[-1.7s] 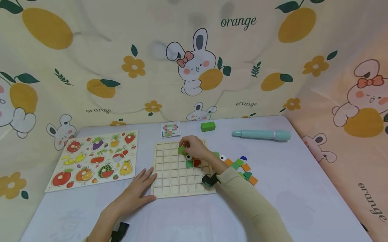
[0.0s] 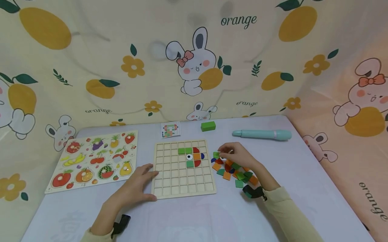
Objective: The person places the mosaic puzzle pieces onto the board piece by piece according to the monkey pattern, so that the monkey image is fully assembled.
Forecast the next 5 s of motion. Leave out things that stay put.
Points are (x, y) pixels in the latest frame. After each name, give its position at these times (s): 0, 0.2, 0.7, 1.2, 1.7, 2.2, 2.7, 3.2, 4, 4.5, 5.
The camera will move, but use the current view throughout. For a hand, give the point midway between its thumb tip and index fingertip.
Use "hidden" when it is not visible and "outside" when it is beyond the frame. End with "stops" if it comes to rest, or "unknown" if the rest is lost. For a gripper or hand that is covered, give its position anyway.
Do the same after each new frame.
light green square tile: (216, 155) (216, 155) (216, 155) (216, 154) (217, 154) (218, 154) (187, 149) (174, 149) stops
right hand: (222, 153) (227, 151) (226, 153) (219, 154) (219, 154) (220, 154) (190, 148) (176, 148) (176, 150) (182, 148) (220, 158)

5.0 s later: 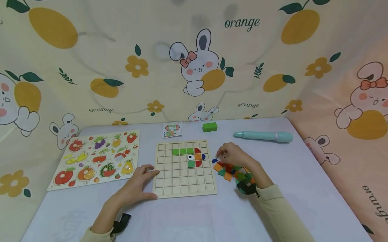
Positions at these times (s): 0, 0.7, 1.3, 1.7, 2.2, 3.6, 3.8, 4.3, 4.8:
red quarter-circle tile: (221, 163) (221, 162) (209, 149) (180, 149) (169, 151) stops
right hand: (221, 159) (223, 164) (210, 150) (181, 149) (171, 149) (172, 152) (172, 152) (178, 144) (214, 148)

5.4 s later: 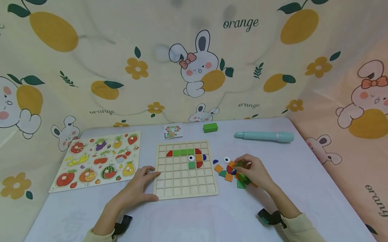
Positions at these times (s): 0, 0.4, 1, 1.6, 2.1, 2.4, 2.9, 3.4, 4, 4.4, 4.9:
orange square tile: (232, 164) (232, 164) (232, 166) (224, 161) (180, 158) (171, 159) stops
right hand: (238, 165) (234, 163) (235, 166) (226, 161) (183, 156) (173, 157) (171, 159) (171, 158) (188, 156) (226, 152) (237, 156)

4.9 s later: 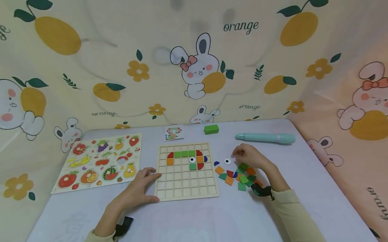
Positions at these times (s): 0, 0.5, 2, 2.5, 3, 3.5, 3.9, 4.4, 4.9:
blue semicircle tile: (247, 161) (246, 160) (163, 158) (163, 163) stops
right hand: (238, 157) (251, 159) (167, 157) (166, 162) (165, 162) (166, 163) (187, 158) (227, 160) (228, 161)

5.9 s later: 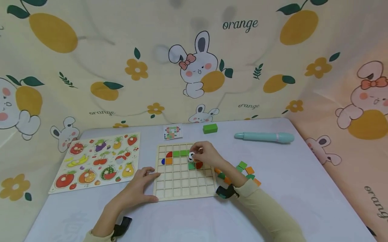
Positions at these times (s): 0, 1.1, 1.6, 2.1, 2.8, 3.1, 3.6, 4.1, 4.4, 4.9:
round white eye tile: (192, 155) (175, 160) stops
red quarter-circle tile: (229, 172) (229, 172) (229, 172) (229, 172) (229, 172) (229, 172) (228, 171) (225, 168) (211, 163) (172, 165)
right hand: (195, 155) (178, 159) (178, 160) (178, 161) (211, 162) (230, 172) (231, 173) (227, 169) (212, 165) (175, 167)

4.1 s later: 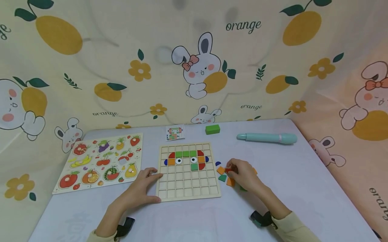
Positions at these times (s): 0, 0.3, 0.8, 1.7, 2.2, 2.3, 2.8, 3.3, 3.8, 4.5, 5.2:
red quarter-circle tile: (228, 169) (214, 164) (175, 166) (171, 167) stops
right hand: (230, 170) (215, 165) (178, 167) (173, 168) (176, 169) (176, 169) (181, 168) (234, 168) (250, 166) (250, 166) (248, 164)

